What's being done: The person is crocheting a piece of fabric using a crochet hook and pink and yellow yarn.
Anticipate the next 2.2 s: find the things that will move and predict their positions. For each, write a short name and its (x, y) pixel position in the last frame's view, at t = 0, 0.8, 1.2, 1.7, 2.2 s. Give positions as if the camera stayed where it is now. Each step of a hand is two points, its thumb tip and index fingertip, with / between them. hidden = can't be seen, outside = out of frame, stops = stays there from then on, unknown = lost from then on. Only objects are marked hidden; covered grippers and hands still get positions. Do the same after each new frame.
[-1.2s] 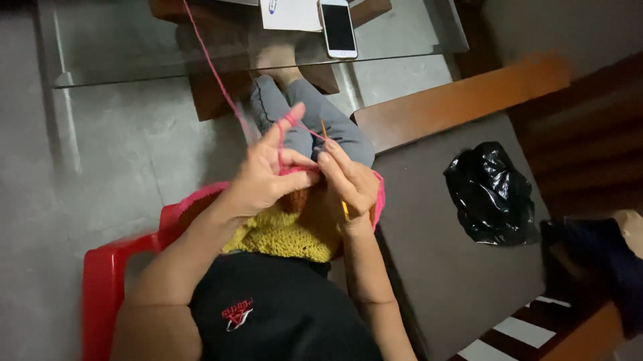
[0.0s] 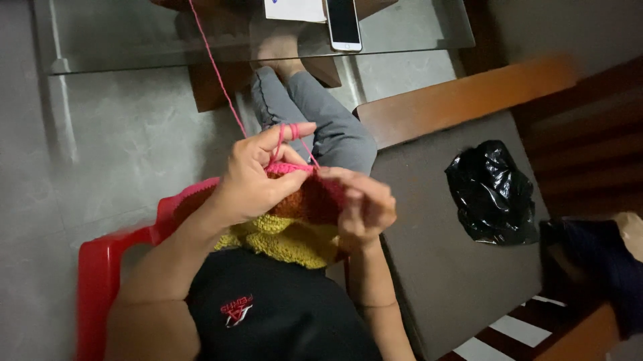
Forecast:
gold crochet hook: (352, 188) (356, 202) (357, 206) (381, 187) (343, 184)
left hand: (305, 176)/(315, 124) (304, 168)/(311, 145) (321, 174)/(324, 134) (317, 167)/(321, 129) (323, 165)/(317, 115)
right hand: (346, 186)/(342, 178) (354, 208)/(338, 188) (348, 210)/(340, 187) (388, 190)/(372, 176) (338, 186)/(338, 175)

